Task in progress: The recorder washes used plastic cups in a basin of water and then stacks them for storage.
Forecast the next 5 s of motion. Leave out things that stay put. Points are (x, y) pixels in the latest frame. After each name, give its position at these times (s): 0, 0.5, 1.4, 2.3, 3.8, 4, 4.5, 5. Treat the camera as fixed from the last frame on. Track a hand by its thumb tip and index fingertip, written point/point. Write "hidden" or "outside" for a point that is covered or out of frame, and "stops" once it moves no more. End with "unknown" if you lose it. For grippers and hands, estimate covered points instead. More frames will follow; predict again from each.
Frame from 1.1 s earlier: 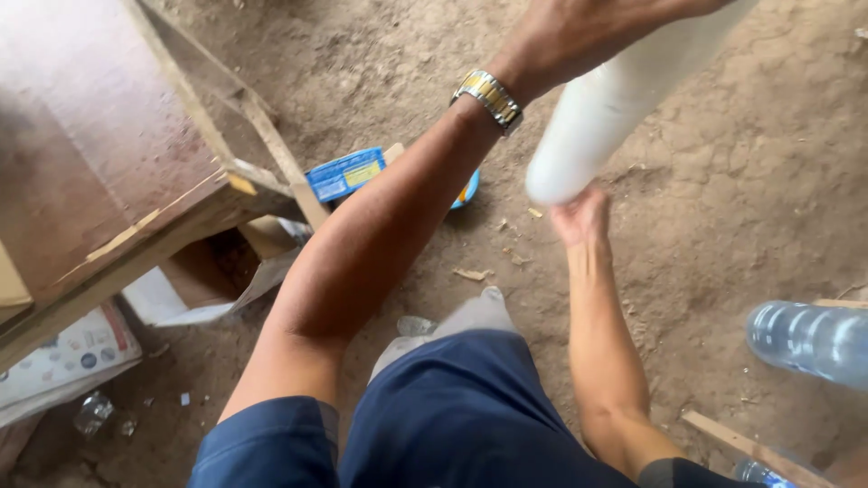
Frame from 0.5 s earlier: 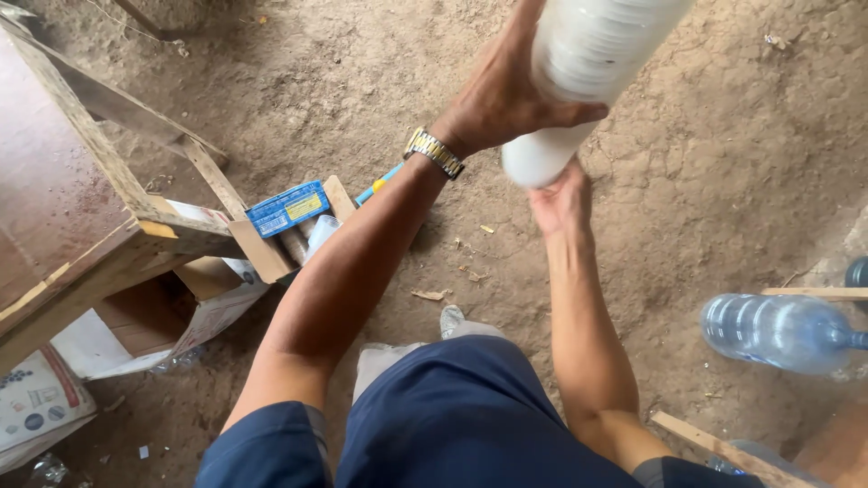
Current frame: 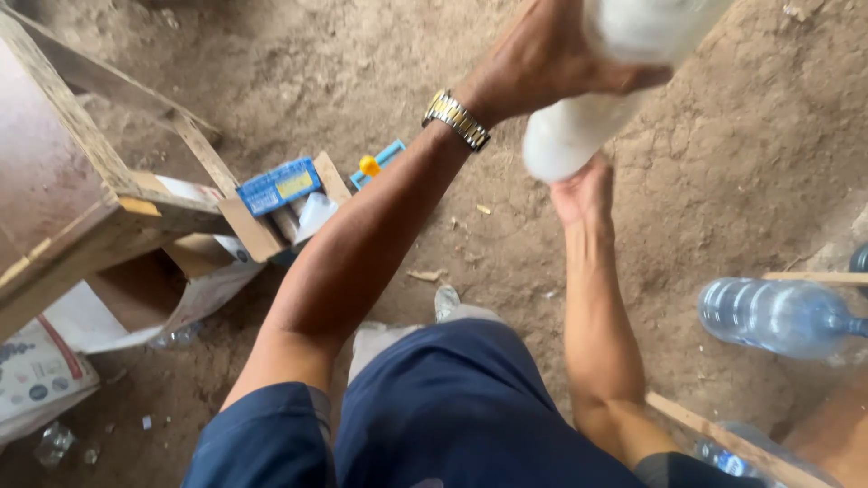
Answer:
stack of clear plastic cups: (621, 61) (633, 92) (630, 52) (641, 195) (201, 229) (203, 214) (259, 214) (269, 212)
left hand: (652, 86)/outside (680, 111)/(665, 24) (605, 175)/(595, 27) (698, 182)/(648, 19) (122, 293)/(140, 279) (154, 287)/(166, 282) (209, 284)/(221, 281) (228, 276)/(246, 279)
right hand: (581, 128)/(566, 115) (592, 154)/(578, 140) (577, 145)/(564, 130) (588, 181)/(558, 170) (275, 140)/(271, 128) (271, 125)/(268, 121) (290, 105)/(287, 102) (281, 123)/(280, 120)

